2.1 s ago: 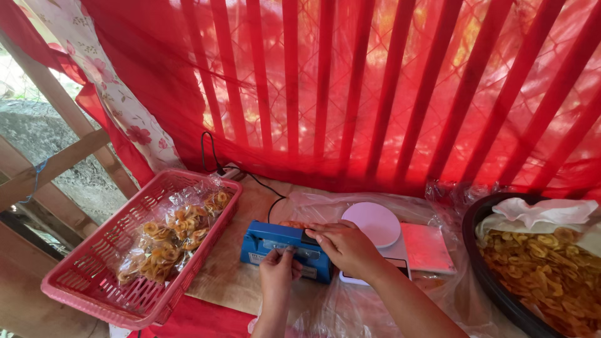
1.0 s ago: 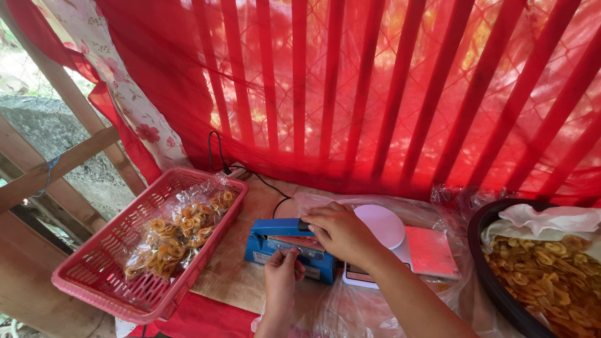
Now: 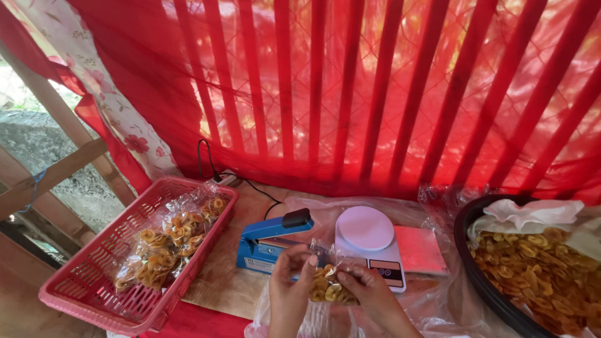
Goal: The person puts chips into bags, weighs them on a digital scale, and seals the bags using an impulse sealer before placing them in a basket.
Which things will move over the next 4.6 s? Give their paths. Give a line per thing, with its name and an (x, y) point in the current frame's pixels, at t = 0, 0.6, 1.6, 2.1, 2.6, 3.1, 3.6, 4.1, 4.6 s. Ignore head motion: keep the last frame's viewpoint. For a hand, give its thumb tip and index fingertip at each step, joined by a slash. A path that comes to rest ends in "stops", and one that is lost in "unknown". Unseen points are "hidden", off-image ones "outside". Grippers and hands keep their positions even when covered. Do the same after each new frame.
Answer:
clear bag of banana chips: (329, 282) (335, 291) (334, 294) (328, 296) (321, 288) (317, 286) (323, 280) (320, 284) (327, 238)
left hand: (315, 258)/(308, 249) (330, 279)/(332, 269) (324, 276)/(331, 272) (310, 270)/(324, 269) (297, 264)/(307, 264) (295, 262)/(302, 262) (295, 261)/(306, 256) (302, 265)/(308, 264) (277, 261)/(284, 258)
right hand: (341, 275)/(333, 273) (344, 281)/(336, 272) (342, 284)/(336, 275) (338, 285)/(334, 281) (342, 259)/(334, 258) (335, 260)/(328, 263) (341, 259)/(335, 258) (334, 266)/(328, 266) (332, 212)/(333, 209)

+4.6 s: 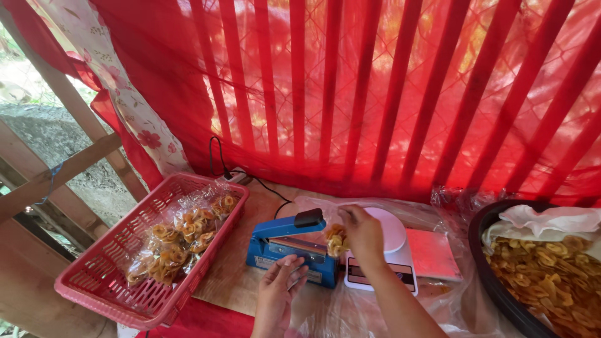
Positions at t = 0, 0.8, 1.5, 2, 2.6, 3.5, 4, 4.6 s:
clear bag of banana chips: (336, 239) (304, 245) (298, 245) (299, 246) (297, 256) (297, 249) stops
left hand: (286, 262)/(293, 259) (284, 266)/(280, 252) (290, 263)/(285, 254) (293, 261)/(285, 254) (293, 262)/(285, 256) (281, 262)/(270, 258) (285, 258)/(293, 262) (286, 257)/(296, 261)
right hand: (342, 214)/(342, 210) (311, 261)/(298, 249) (323, 280)/(309, 266) (309, 233)/(300, 209) (320, 248)/(311, 232) (323, 252)/(315, 238) (329, 251)/(316, 238) (330, 251)/(315, 238)

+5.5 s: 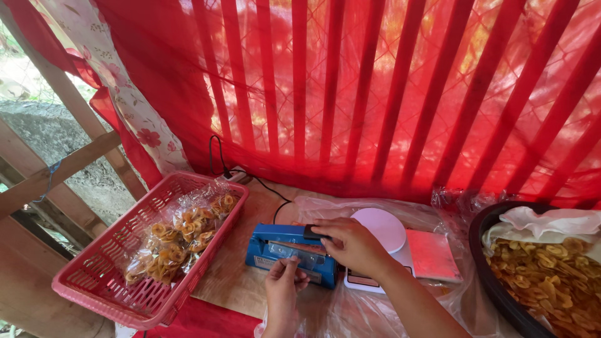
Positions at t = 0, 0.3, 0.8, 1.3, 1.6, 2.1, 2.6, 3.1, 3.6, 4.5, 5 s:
clear bag of banana chips: (299, 249) (304, 244) (349, 269) (350, 280) (349, 281) (348, 282) (347, 281) (345, 282) (344, 285) (350, 287) (351, 289)
left hand: (293, 258)/(297, 265) (297, 252)/(300, 259) (336, 245)/(333, 239) (347, 277)/(348, 264) (345, 277)/(345, 265) (338, 271)/(344, 263) (325, 262)/(336, 263) (323, 260)/(338, 262) (322, 261)/(334, 261) (341, 273)/(343, 268) (342, 273)/(345, 269)
right hand: (325, 244)/(314, 229) (326, 241)/(321, 207) (370, 256)/(355, 254) (362, 275)/(352, 265) (360, 276)/(350, 266) (359, 280)/(352, 268) (371, 268)/(360, 266) (371, 266)/(360, 269) (371, 267)/(363, 268) (360, 280)/(355, 267) (362, 279)/(357, 269)

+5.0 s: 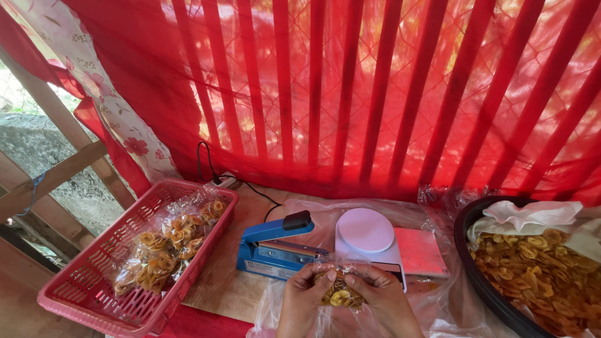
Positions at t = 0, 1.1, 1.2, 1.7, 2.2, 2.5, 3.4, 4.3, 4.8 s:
clear bag of banana chips: (341, 289) (339, 291) (339, 291) (338, 290) (337, 284) (327, 274) (349, 286) (338, 255) (316, 246)
left hand: (331, 274)/(334, 270) (328, 273)/(332, 272) (327, 272)/(332, 272) (322, 267)/(331, 268) (314, 265)/(323, 265) (306, 266)/(324, 266) (316, 281)/(321, 282) (311, 274)/(307, 260) (305, 254)/(308, 247)
right hand: (352, 279)/(346, 269) (352, 279)/(346, 272) (351, 280)/(346, 272) (360, 274)/(350, 272) (361, 265)/(353, 261) (342, 294)/(335, 273) (359, 279)/(360, 254) (348, 250)/(346, 241) (331, 236)/(335, 227)

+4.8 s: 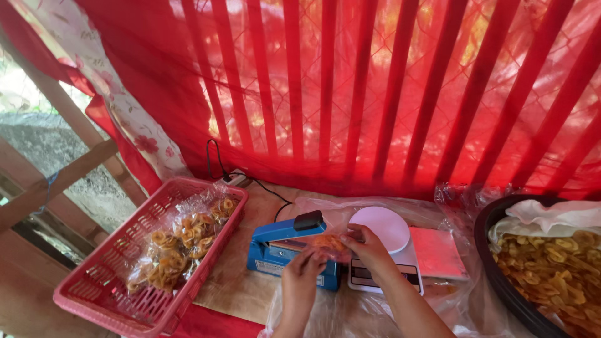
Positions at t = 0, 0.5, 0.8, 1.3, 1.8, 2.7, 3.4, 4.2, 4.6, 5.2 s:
clear bag of banana chips: (327, 247) (310, 247) (307, 245) (299, 248) (300, 259) (300, 258) (299, 255) stops
left hand: (316, 255)/(319, 248) (298, 265)/(303, 260) (291, 265)/(295, 259) (286, 262)/(287, 256) (289, 260)/(283, 256) (296, 264)/(286, 257) (296, 263)/(284, 256) stops
right hand: (343, 236)/(346, 227) (330, 242)/(330, 228) (339, 213)/(336, 202) (313, 237)/(310, 216) (317, 249)/(311, 235) (320, 248)/(311, 235) (323, 252)/(313, 239) (331, 254)/(316, 242) (340, 254)/(316, 240) (340, 253)/(316, 240)

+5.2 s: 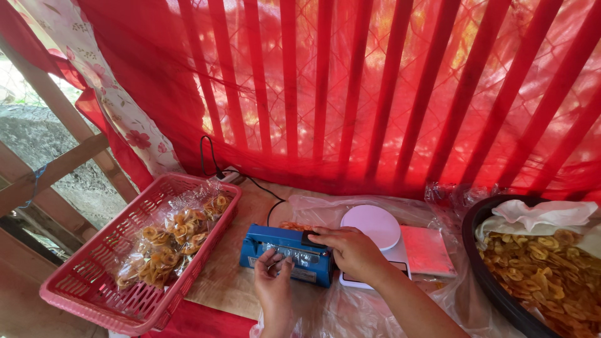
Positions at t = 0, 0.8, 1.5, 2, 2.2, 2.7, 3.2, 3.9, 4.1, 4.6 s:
clear bag of banana chips: (295, 250) (300, 243) (356, 281) (351, 290) (351, 291) (347, 289) (343, 287) (350, 293) stops
left hand: (289, 259)/(275, 250) (297, 254)/(291, 248) (348, 278)/(343, 257) (344, 284)/(344, 271) (344, 284)/(344, 272) (320, 267)/(331, 268) (318, 267)/(331, 270) (337, 282)/(339, 274) stops
right hand: (334, 250)/(311, 236) (334, 247)/(321, 207) (373, 260)/(359, 262) (358, 282)/(349, 268) (359, 282)/(351, 268) (378, 267)/(351, 276) (382, 270)/(370, 272) (355, 289)/(348, 278) stops

